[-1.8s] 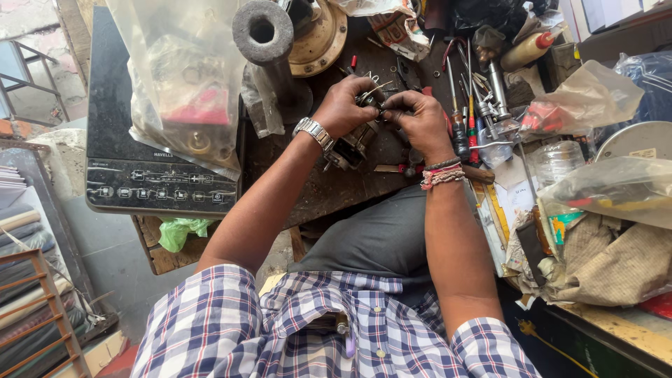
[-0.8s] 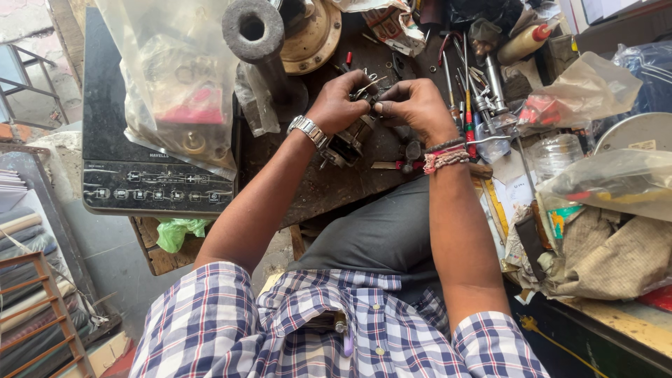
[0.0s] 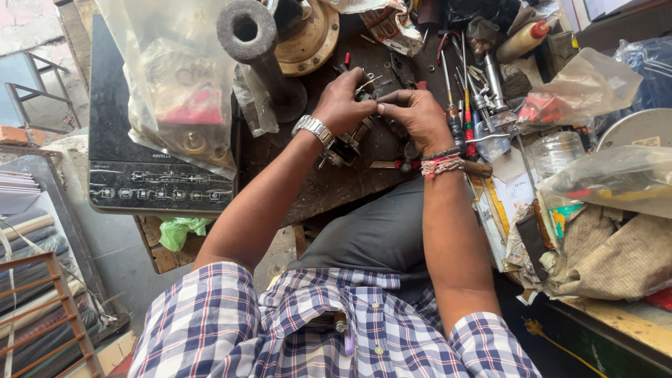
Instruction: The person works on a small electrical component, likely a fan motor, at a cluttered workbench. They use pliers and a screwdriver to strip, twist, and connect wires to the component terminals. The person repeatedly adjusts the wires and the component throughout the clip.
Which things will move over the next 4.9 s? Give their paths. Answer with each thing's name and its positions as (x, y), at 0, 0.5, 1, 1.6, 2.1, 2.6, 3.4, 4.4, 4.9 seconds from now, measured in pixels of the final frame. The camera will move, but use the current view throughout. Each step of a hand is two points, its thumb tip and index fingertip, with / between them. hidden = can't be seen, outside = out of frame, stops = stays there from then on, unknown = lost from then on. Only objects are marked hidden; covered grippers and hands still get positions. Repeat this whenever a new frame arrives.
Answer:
left hand: (374, 102)/(363, 82) (380, 102)/(372, 84) (381, 95)/(371, 75) (378, 96)/(374, 86) (380, 95)/(372, 70) (379, 98)/(372, 76) (378, 97)/(371, 76) (379, 96)/(371, 71) (383, 94)/(377, 70)
right hand: (379, 108)/(377, 104) (385, 109)/(380, 104) (382, 106)/(385, 97) (385, 108)/(387, 98) (395, 97)/(398, 88) (414, 86)/(417, 79) (411, 88)/(414, 81) (430, 87)/(452, 67) (418, 80)/(421, 70)

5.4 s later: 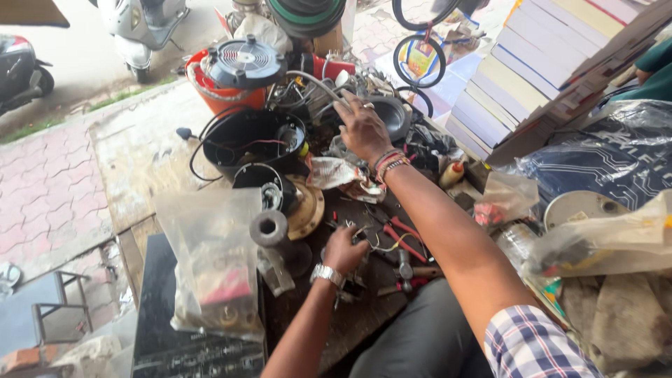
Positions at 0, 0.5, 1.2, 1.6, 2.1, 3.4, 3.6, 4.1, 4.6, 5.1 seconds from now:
small electric motor with wire leads: (353, 277) (353, 269) (355, 246) (355, 248) (355, 257) (356, 266) stops
crinkled silvery plastic pouch: hidden hidden hidden hidden (315, 87) (437, 209) (433, 209) (435, 209) (431, 205) (425, 195)
left hand: (365, 242)/(356, 229) (367, 233)/(360, 223) (365, 226)/(359, 219) (363, 226)/(359, 218) (363, 231)/(358, 223) (372, 231)/(366, 214) (371, 232)/(365, 216) (370, 233)/(363, 217) stops
right hand: (342, 129)/(338, 100) (310, 72)/(301, 61) (306, 75)/(307, 78) (322, 75)/(323, 75) (327, 77)/(326, 78) (459, 205)/(478, 193) (431, 220)/(435, 209) (440, 223)/(441, 217) (435, 232)/(443, 229) (431, 208)/(443, 207)

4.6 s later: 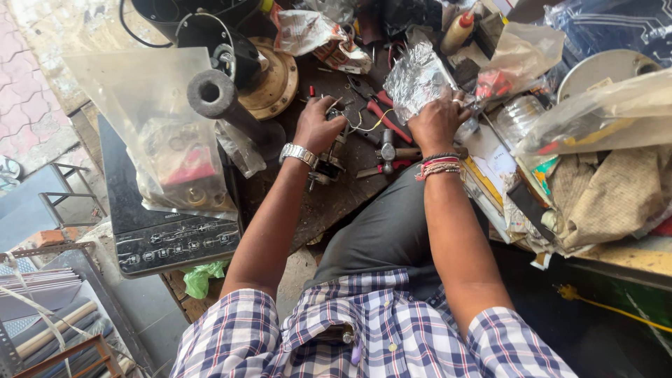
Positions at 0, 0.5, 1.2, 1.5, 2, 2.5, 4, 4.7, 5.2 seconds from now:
crinkled silvery plastic pouch: (417, 81) (404, 67) (397, 75) stops
short white wire piece: hidden hidden (469, 89) (465, 109) (453, 159) (431, 258) (426, 299) (437, 278) (412, 200)
right hand: (421, 113)/(431, 110) (417, 85)/(432, 82) (478, 90)/(477, 92) (440, 121)/(443, 123) (463, 349)/(461, 333) (428, 270)/(416, 263) (455, 335)/(456, 339) (454, 311)/(457, 333) (433, 362)/(453, 361)

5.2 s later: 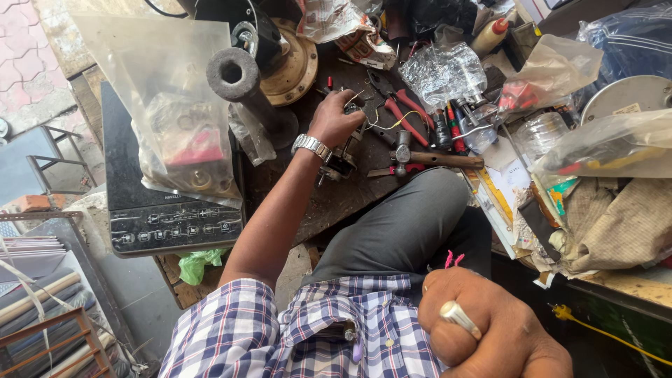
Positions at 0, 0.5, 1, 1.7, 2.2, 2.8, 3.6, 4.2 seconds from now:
small electric motor with wire leads: (341, 153) (352, 162) (339, 156) stops
short white wire piece: (438, 208) (421, 154) (410, 117) (506, 353) (527, 372) (468, 334) hidden hidden
left hand: (362, 115)/(355, 96) (375, 129)/(372, 111) (357, 115)/(350, 95) (359, 115)/(354, 97) (360, 115)/(353, 97) (364, 115)/(353, 95) (362, 116)/(353, 97) (361, 115)/(356, 100)
right hand: outside (407, 157)/(399, 152) (410, 125)/(406, 124) (483, 318)/(510, 312) (481, 347)/(499, 370) (418, 281)/(440, 282) (457, 324)/(459, 290) (456, 347)/(454, 322)

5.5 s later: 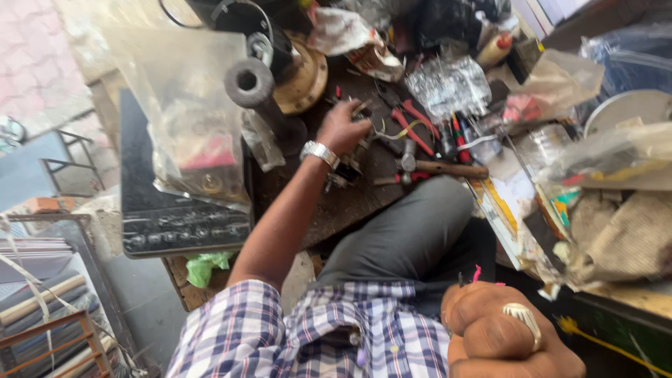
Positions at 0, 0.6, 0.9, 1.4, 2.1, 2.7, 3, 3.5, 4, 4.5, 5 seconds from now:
short white wire piece: hidden (407, 126) (388, 136) (377, 142) (381, 140) (377, 171) (391, 166) (397, 178) (392, 174) (390, 173) (384, 179)
left hand: (370, 123)/(362, 104) (363, 123)/(359, 108) (363, 118)/(365, 108) (361, 119)/(367, 112) (363, 122)/(368, 121) (363, 123)/(364, 118) (363, 122)/(365, 119) (362, 119)/(363, 115) (359, 119)/(361, 113) (359, 118)/(361, 112) (357, 115)/(356, 110)
right hand: (448, 373)/(462, 372) (408, 128)/(406, 120) (401, 135)/(403, 128) (386, 148)/(383, 141) (381, 146)/(384, 135) (364, 142)/(373, 131) (373, 139)/(373, 135) (382, 130)/(388, 135) (379, 129)/(383, 135) (380, 127)/(382, 134) (374, 131)/(380, 135)

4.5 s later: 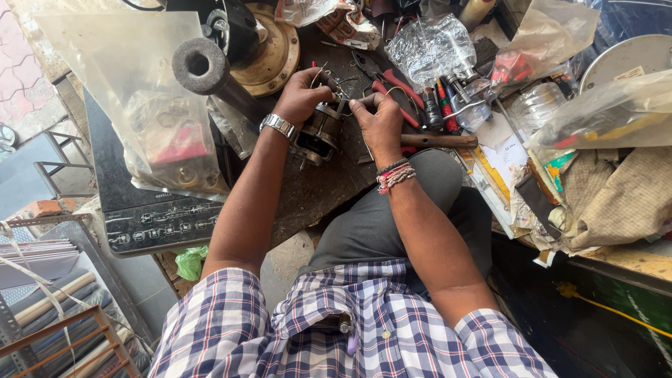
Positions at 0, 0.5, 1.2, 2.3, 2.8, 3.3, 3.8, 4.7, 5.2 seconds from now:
short white wire piece: (369, 149) (362, 156) (354, 156) (343, 148) (341, 149) (341, 148) (341, 147) (351, 111) (349, 111)
left hand: (331, 94)/(332, 86) (329, 90)/(328, 85) (325, 88)/(326, 84) (319, 87)/(320, 83) (321, 87)/(321, 82) (317, 85)/(321, 82) (317, 85)/(320, 82) (326, 91)/(330, 88) (328, 90)/(330, 88)
right hand: (353, 101)/(357, 108) (347, 105)/(353, 110) (342, 102)/(351, 109) (340, 98)/(349, 104) (338, 99)/(348, 104) (338, 98)/(348, 102) (339, 95)/(348, 101) (350, 89)/(354, 84) (345, 92)/(348, 87)

